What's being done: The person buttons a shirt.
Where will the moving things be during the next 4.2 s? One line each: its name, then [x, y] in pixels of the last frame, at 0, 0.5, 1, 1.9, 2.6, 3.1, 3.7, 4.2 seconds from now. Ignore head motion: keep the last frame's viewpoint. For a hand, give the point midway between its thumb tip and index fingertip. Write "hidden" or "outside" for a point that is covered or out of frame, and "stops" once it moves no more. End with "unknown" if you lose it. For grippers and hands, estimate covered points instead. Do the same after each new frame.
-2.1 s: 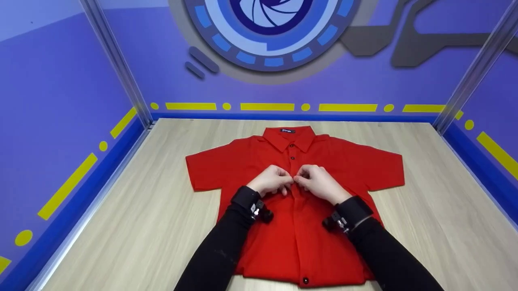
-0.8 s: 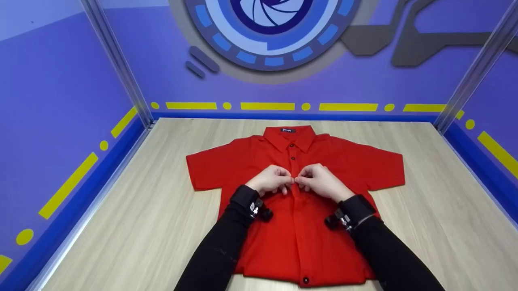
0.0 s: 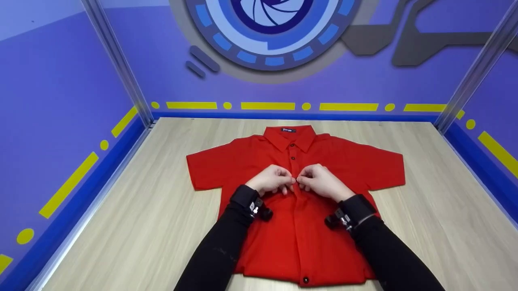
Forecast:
red short-sleeved button-up shirt: [296, 194] [296, 194] [296, 194] [296, 195] [294, 181] stops
left hand: [297, 186] [298, 185] [298, 185] [296, 187] [292, 175] [296, 188] stops

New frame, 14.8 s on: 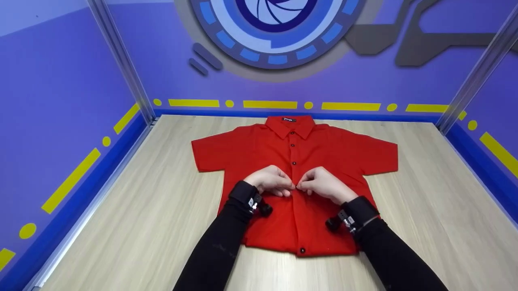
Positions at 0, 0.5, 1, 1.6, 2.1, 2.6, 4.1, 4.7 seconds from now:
left hand: [296, 190] [296, 190] [297, 192] [298, 192] [298, 187] [299, 186] [300, 217] [302, 216]
right hand: [301, 190] [302, 190] [303, 190] [301, 191] [302, 187] [299, 206] [311, 214] [310, 215]

